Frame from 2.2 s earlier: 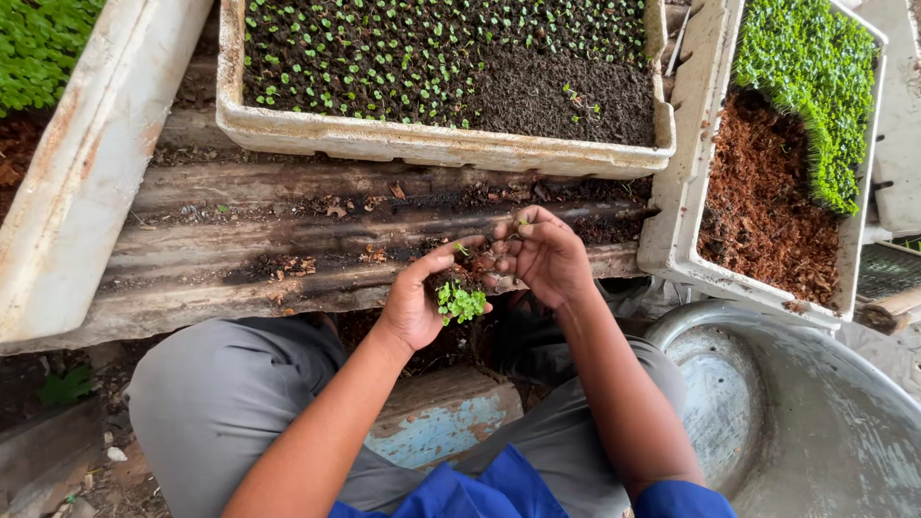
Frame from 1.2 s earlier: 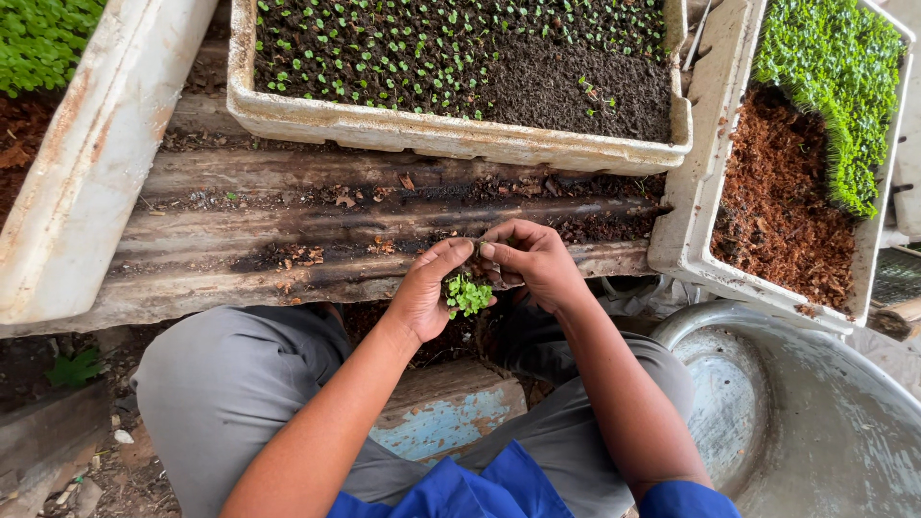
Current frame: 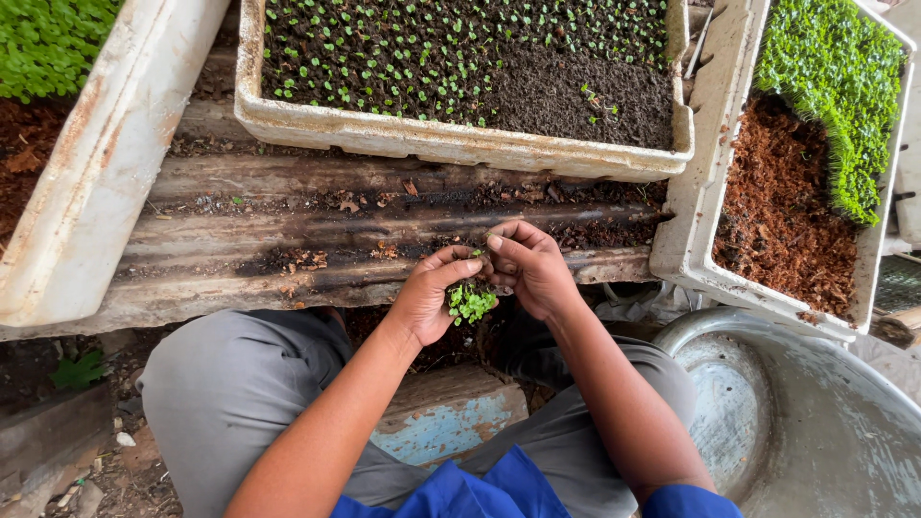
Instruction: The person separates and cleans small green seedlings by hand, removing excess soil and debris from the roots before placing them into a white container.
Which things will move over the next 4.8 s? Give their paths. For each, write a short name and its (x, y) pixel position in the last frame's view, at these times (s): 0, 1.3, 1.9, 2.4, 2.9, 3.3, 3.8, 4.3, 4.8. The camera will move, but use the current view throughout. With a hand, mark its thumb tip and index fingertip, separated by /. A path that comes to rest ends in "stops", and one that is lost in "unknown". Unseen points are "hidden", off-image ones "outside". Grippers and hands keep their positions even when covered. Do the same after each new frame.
clump of green seedlings with soil: (471, 299) (470, 306) (476, 311) (479, 307) (481, 300) (495, 312) (492, 310) (493, 305) (498, 299)
left hand: (483, 266)/(479, 253) (490, 268)/(488, 264) (491, 276)/(493, 271) (487, 259)/(508, 274) (481, 257)/(506, 270) (490, 271)/(507, 275) (481, 272)/(496, 274) (476, 276)/(506, 280) (463, 281)/(480, 279)
right hand: (490, 240)/(490, 239) (484, 266)/(488, 258) (531, 237)/(536, 229) (660, 111)/(655, 96) (593, 223)/(584, 193) (487, 360)/(527, 256) (478, 344)/(508, 259) (484, 337)/(502, 264) (487, 328)/(512, 258)

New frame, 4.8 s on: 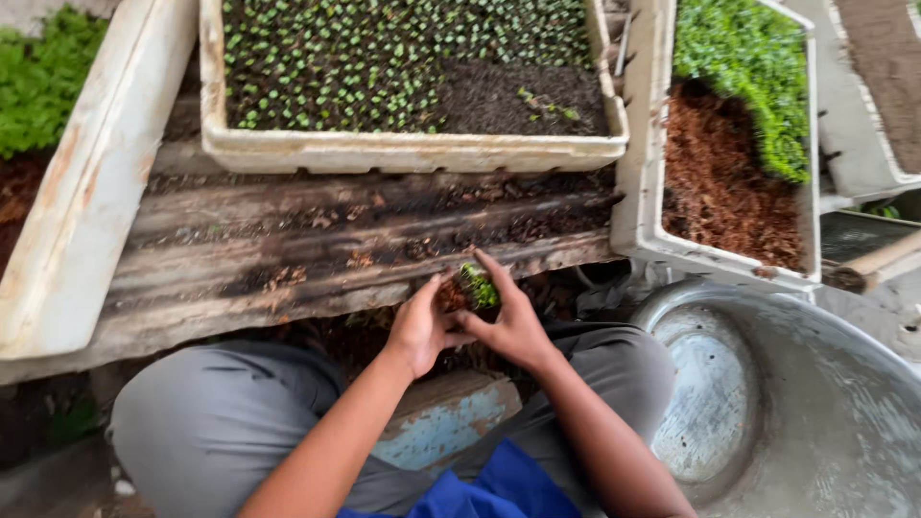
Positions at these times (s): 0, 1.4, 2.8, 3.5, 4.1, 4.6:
clump of green seedlings with soil: (471, 289) (465, 319) (449, 331) (452, 308) (445, 301) (446, 300)
left hand: (437, 279)/(455, 276) (461, 285)/(475, 269) (472, 297)/(478, 289) (445, 285)/(473, 269) (444, 270)/(468, 272) (445, 270)/(469, 270)
right hand: (462, 315)/(476, 247) (485, 287)/(482, 282) (483, 277)/(482, 275) (495, 268)/(495, 265) (562, 236)/(523, 225) (565, 245)/(529, 220)

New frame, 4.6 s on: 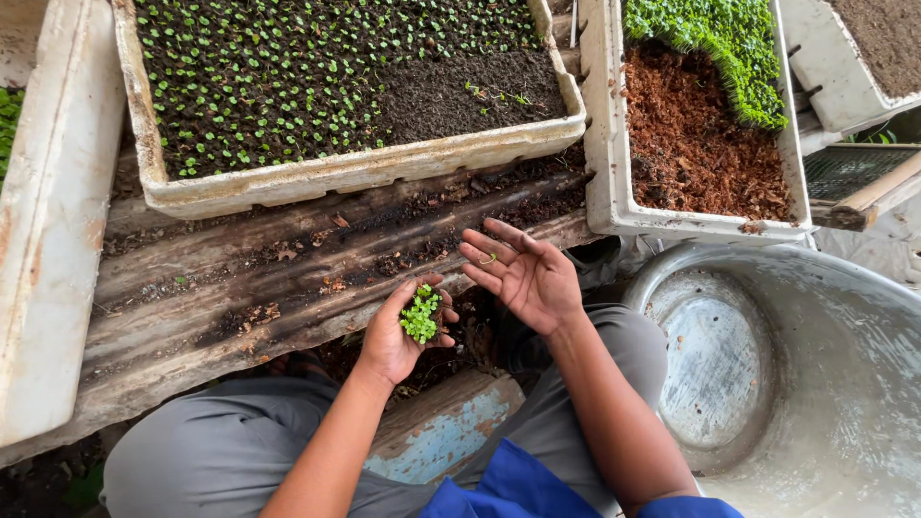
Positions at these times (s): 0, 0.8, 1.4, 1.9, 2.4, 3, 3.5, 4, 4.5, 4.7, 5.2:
clump of green seedlings with soil: (422, 314) (417, 307) (421, 312) (422, 319) (419, 336) (413, 334) (415, 334) (416, 329) stops
left hand: (415, 284)/(441, 279) (406, 272)/(431, 263) (406, 270)/(420, 261) (414, 280)/(426, 264) (436, 296)/(436, 270) (429, 292)/(430, 278) (431, 294)/(433, 281) (429, 285)/(427, 278) (427, 289)/(431, 282) (431, 290)/(433, 284) (432, 290)/(435, 289)
right hand: (527, 240)/(487, 221) (505, 149)/(491, 137) (426, 303)/(411, 282) (437, 268)/(434, 265) (421, 275)/(418, 274) (422, 272)/(418, 271) (420, 268)/(417, 268) (421, 272)/(417, 271) (430, 261)/(426, 260) (424, 266)/(422, 264) (434, 257)/(431, 255)

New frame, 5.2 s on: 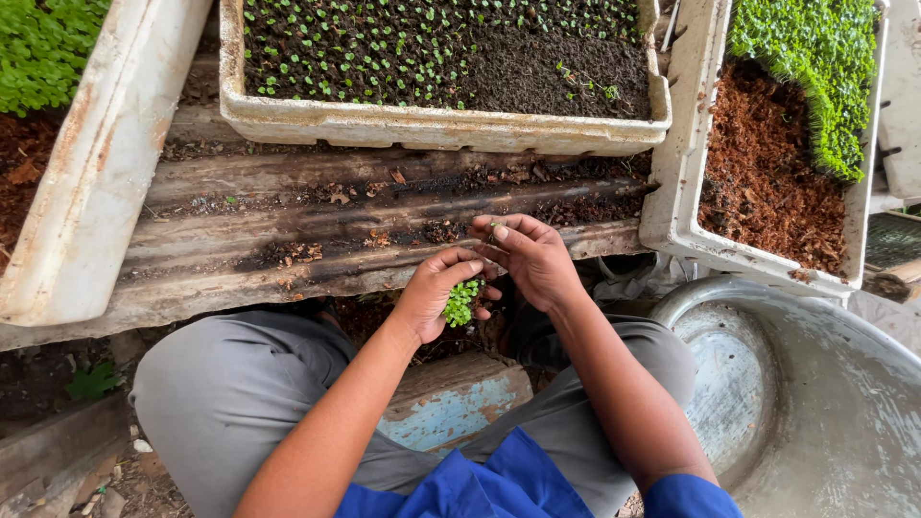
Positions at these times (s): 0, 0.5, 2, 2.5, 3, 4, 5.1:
clump of green seedlings with soil: (462, 299) (461, 290) (466, 302) (460, 302) (458, 301) (492, 281) (476, 287)
single small green seedling: (494, 226) (598, 113) hidden hidden hidden hidden hidden
left hand: (483, 265)/(485, 265) (458, 235)/(489, 243) (484, 258)/(484, 258) (480, 265)/(478, 260) (476, 266)/(475, 260) (475, 272)/(490, 237) (466, 262)/(481, 234)
right hand: (495, 232)/(491, 230) (598, 123)/(598, 118) (486, 262)/(491, 257) (491, 260)/(499, 253) (493, 257)/(500, 250) (600, 100)/(594, 99) (492, 258)/(484, 254)

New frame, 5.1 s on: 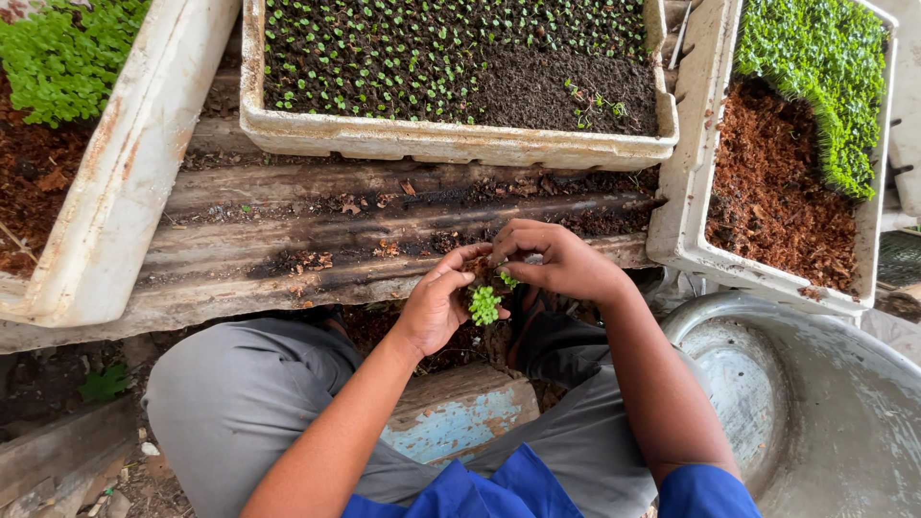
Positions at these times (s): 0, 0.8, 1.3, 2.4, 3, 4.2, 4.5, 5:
clump of green seedlings with soil: (484, 298) (456, 316) stops
left hand: (474, 273)/(490, 246) (476, 276)/(480, 265) (476, 278)/(482, 267) (479, 270)/(488, 273) (472, 273)/(485, 265) (484, 279)/(487, 271) (477, 276)/(486, 273) (476, 282)/(482, 277)
right hand: (500, 269)/(493, 265) (490, 259)/(491, 254) (497, 251)/(493, 246) (541, 190)/(541, 177) (643, 117)/(644, 117) (491, 276)/(495, 269) (490, 273)/(488, 267) (497, 268)/(490, 262)

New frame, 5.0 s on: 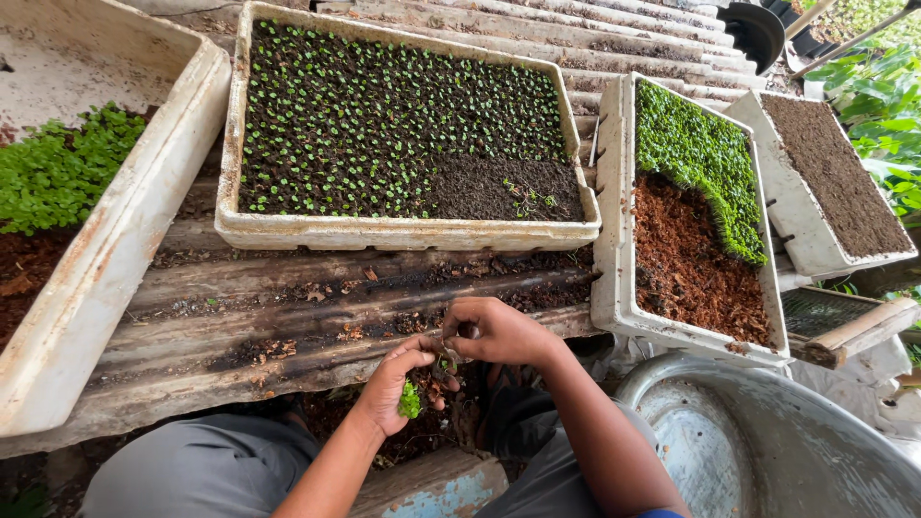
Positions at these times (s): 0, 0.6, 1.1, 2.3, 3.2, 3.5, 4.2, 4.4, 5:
clump of green seedlings with soil: (416, 396) (417, 395) (421, 388) (416, 383) (418, 388) (411, 386) (404, 382) (407, 382) (417, 375)
single small green seedling: hidden hidden hidden hidden (431, 341) (431, 341) (437, 316) (445, 311) hidden
left hand: (434, 358)/(439, 354) (441, 354)/(444, 351) (440, 348)/(445, 343) (429, 349)/(425, 326) (430, 349)/(426, 322) (429, 350)/(429, 329) (423, 347)/(423, 329) (425, 346)/(425, 330) (416, 334)/(424, 315)
right hand: (452, 343)/(445, 338) (450, 343)/(447, 338) (517, 234)/(515, 235) (465, 346)/(448, 310) (439, 351)/(433, 316) (434, 351)/(430, 313) (436, 327)/(445, 290) (440, 321)/(448, 285) (475, 281)/(473, 271)

